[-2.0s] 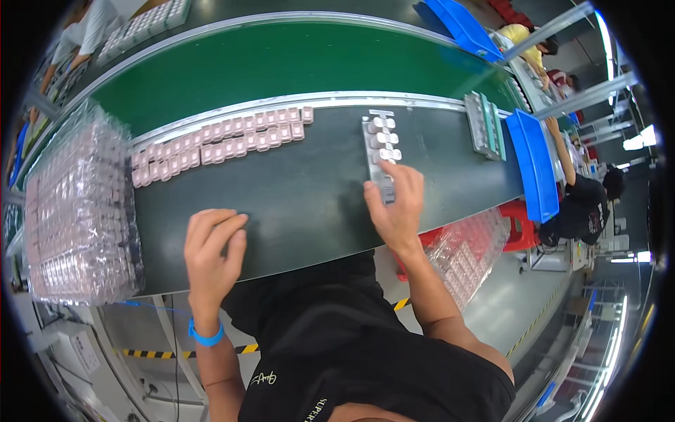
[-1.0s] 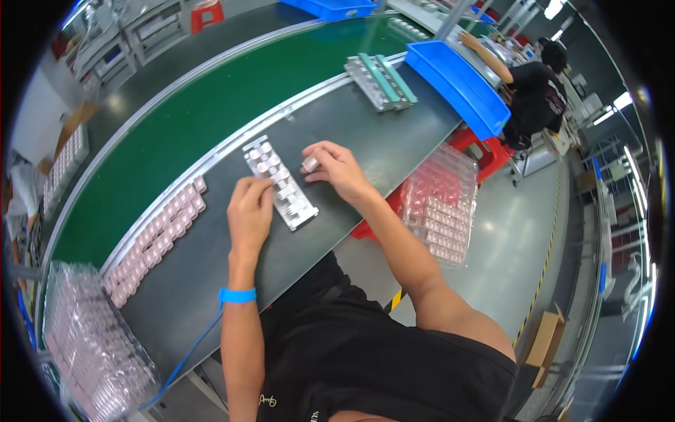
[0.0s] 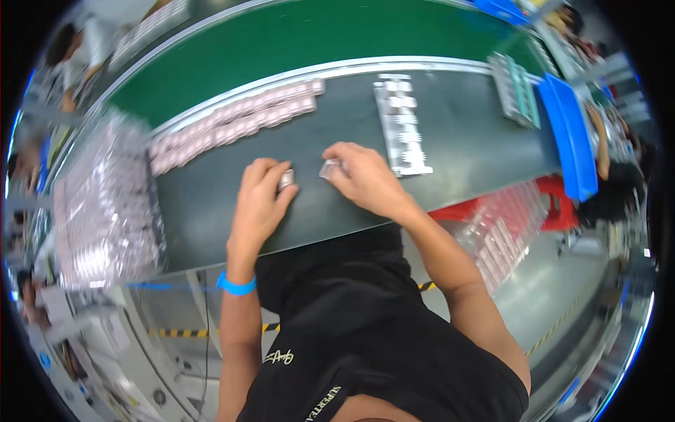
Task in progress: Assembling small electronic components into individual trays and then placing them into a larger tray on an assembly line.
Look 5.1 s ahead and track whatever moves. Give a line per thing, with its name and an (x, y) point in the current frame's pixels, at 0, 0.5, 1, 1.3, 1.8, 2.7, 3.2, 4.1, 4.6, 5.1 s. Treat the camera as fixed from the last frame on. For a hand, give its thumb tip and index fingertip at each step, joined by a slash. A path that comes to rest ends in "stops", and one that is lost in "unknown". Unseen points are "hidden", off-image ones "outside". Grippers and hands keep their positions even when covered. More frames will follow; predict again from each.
bunch of small pink components: (310, 174) (298, 178) (309, 174) (302, 179) (305, 180) (305, 180) (239, 153) (109, 206) hidden hidden
left hand: (291, 188)/(285, 167) (287, 194)/(285, 168) (300, 190)/(301, 168) (291, 191)/(292, 172) (289, 187)/(300, 181) (241, 200)/(243, 191) (236, 200)/(238, 194) (234, 200)/(237, 193) (234, 206)/(235, 199) (230, 210)/(231, 203)
right hand: (331, 168)/(327, 156) (327, 176)/(314, 156) (325, 181)/(307, 152) (321, 188)/(296, 157) (329, 174)/(314, 151) (310, 173)/(318, 171) (246, 151)/(250, 147) (107, 205)/(108, 193) (113, 155)/(122, 141) (410, 96)/(415, 95)

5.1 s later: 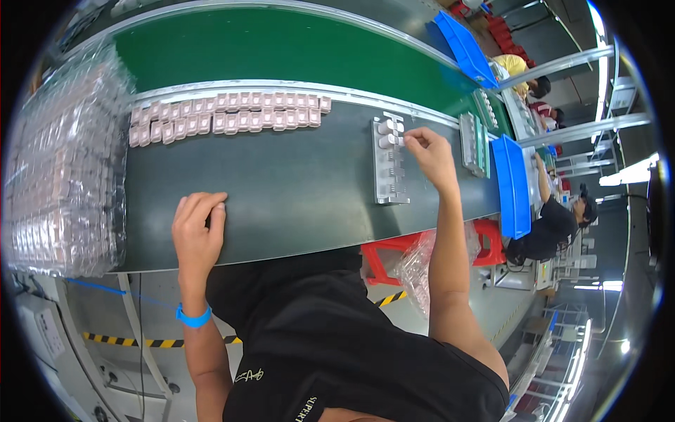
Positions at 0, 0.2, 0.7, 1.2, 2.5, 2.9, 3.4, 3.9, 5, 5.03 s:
bunch of four small pink components: (389, 134) (389, 134) (389, 134) (392, 126) (310, 177) (285, 189) (306, 187) (287, 190) (287, 190) (292, 187)
left hand: (219, 203)/(222, 196) (258, 203)/(262, 195) (349, 170)/(356, 160) (389, 141)/(390, 135) (277, 190)/(274, 173) (284, 198)/(272, 175) (297, 197)/(297, 177) (286, 209)/(285, 177) (290, 203)/(287, 171) (290, 203)/(287, 172)
right hand: (406, 137)/(406, 137) (392, 140)/(394, 140) (403, 128)/(395, 128) (398, 122)/(395, 123) (320, 169)/(315, 163) (296, 178)/(290, 168) (317, 189)/(302, 159) (375, 132)/(376, 115) (348, 158)/(357, 132) (355, 160)/(367, 131)

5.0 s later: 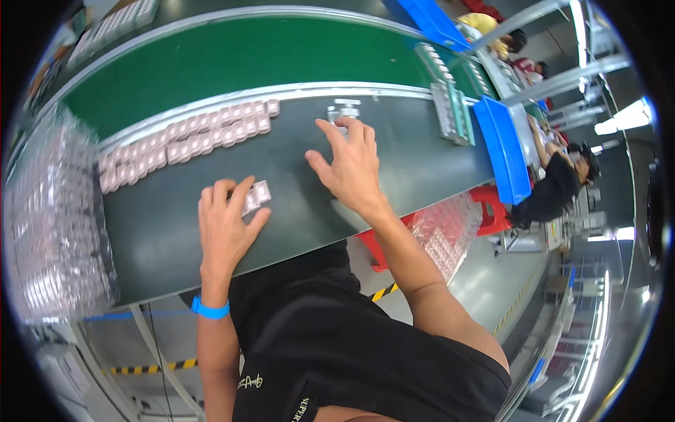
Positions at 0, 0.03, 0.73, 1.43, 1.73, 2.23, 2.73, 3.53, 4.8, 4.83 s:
silver metal fixture: (344, 142) (350, 141) (424, 107) (445, 112) (450, 111) (461, 113) (457, 108) (469, 107) stops
bunch of four small pink components: (253, 197) (258, 194) (252, 199) (249, 201) (245, 204) (248, 207) (232, 215) (223, 204) (227, 212) (229, 212)
left hand: (264, 209)/(253, 178) (264, 208)/(254, 179) (257, 211)/(251, 185) (252, 214)/(246, 187) (249, 217)/(242, 187) (256, 219)/(247, 193) (244, 220)/(234, 197) (232, 210)/(219, 192) (236, 222)/(222, 199) (237, 221)/(223, 198)
right hand: (313, 153)/(317, 125) (322, 154)/(328, 122) (422, 114)/(425, 99) (445, 116)/(448, 103) (452, 116)/(453, 102) (464, 117)/(465, 104) (460, 114)/(462, 102) (416, 103)/(419, 96) (410, 105)/(417, 103) (410, 105)/(418, 103)

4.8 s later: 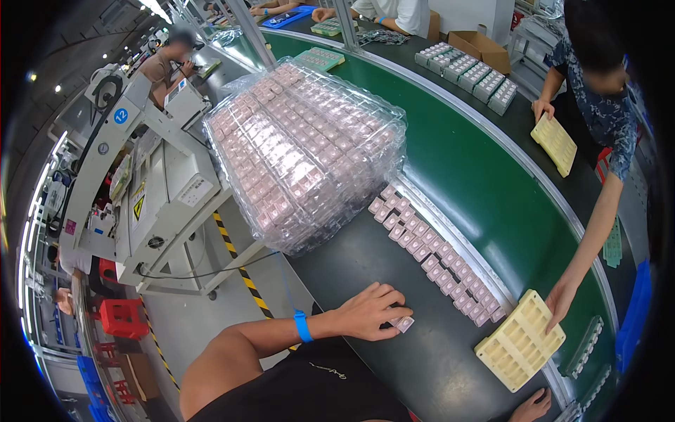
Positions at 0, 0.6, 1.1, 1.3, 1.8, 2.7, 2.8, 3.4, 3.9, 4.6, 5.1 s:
yellow slotted tray: (520, 341) (520, 341) (523, 344) (514, 349) (458, 388) stops
bunch of four small pink components: (401, 322) (405, 321) (409, 331) (406, 331) (397, 333) (414, 345) (453, 366) (478, 392) (480, 387) (481, 393) (476, 392)
left hand: (396, 330)/(409, 313) (387, 319)/(400, 306) (391, 325)/(409, 306) (390, 323)/(408, 305) (378, 320)/(405, 304) (366, 301)/(384, 284) (368, 305)/(386, 293) (471, 355)/(491, 347) (468, 355)/(486, 350) (464, 358)/(482, 358) (472, 352)/(490, 342)
right hand: (543, 387)/(547, 390) (540, 390)/(544, 389) (503, 345)/(514, 340) (494, 352)/(504, 349) (428, 366)/(448, 360) (414, 331)/(427, 318) (450, 348)/(467, 334) (471, 372)/(496, 358) (473, 374)/(491, 364) (479, 389)/(495, 379) (488, 394)/(506, 386)

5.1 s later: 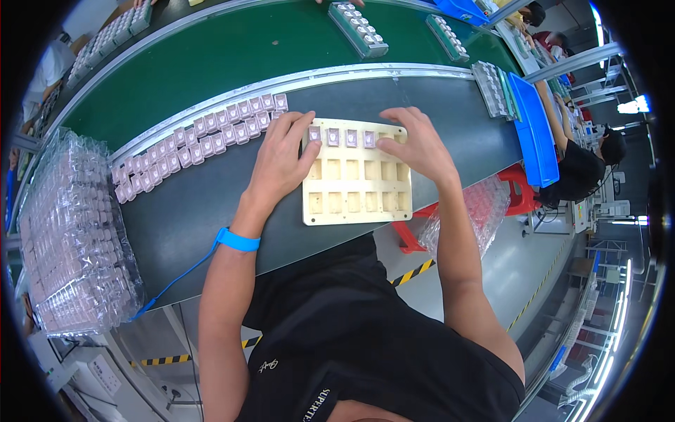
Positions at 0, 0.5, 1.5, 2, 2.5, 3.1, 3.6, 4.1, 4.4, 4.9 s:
pair of small pink components: hidden hidden (277, 127) (278, 121) (269, 122) (384, 141) stops
left hand: (315, 143)/(312, 119) (315, 148)/(313, 120) (254, 140)/(261, 129) (239, 133)/(246, 122) (238, 136)/(245, 127) (278, 154)/(286, 147) (275, 154)/(284, 145) (276, 153)/(285, 144) (279, 154)/(287, 144) (259, 140)/(263, 130)
right hand: (385, 140)/(387, 118) (403, 153)/(408, 141) (282, 135)/(296, 105) (285, 130)/(282, 110) (282, 124)/(284, 122) (390, 149)/(388, 145) (395, 149)/(394, 144) (396, 149)/(395, 145) (405, 145)/(408, 133) (357, 108)/(355, 96)

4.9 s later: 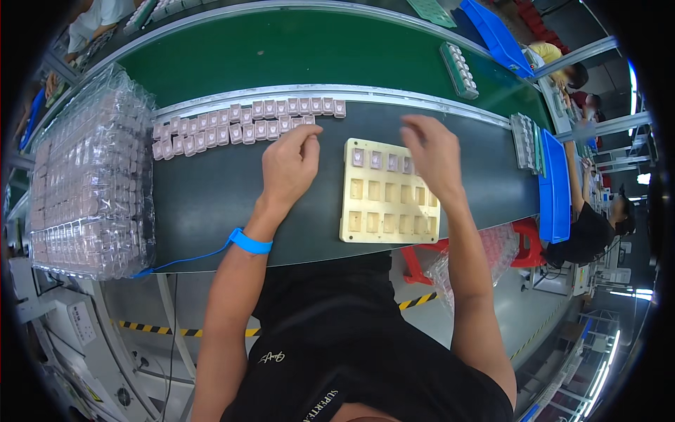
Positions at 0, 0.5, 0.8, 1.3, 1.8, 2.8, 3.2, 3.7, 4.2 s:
bunch of three small pink components: (328, 107) (320, 105) (321, 105) (329, 103) (370, 166) (381, 189) (376, 189) (375, 190) (365, 193)
left hand: (314, 136)/(319, 129) (286, 119)/(293, 113) (288, 118)/(294, 110) (287, 117)/(295, 110) (341, 157)/(347, 151) (371, 198)/(374, 180) (362, 196)/(363, 175) (358, 196)/(358, 177) (256, 108)/(258, 112)
right hand: (409, 131)/(409, 120) (330, 116)/(326, 106) (330, 104)/(332, 98) (325, 100)/(339, 99) (377, 163)/(388, 165) (391, 199)/(389, 178) (395, 201)/(395, 176) (383, 187)/(384, 166) (299, 133)/(299, 119)

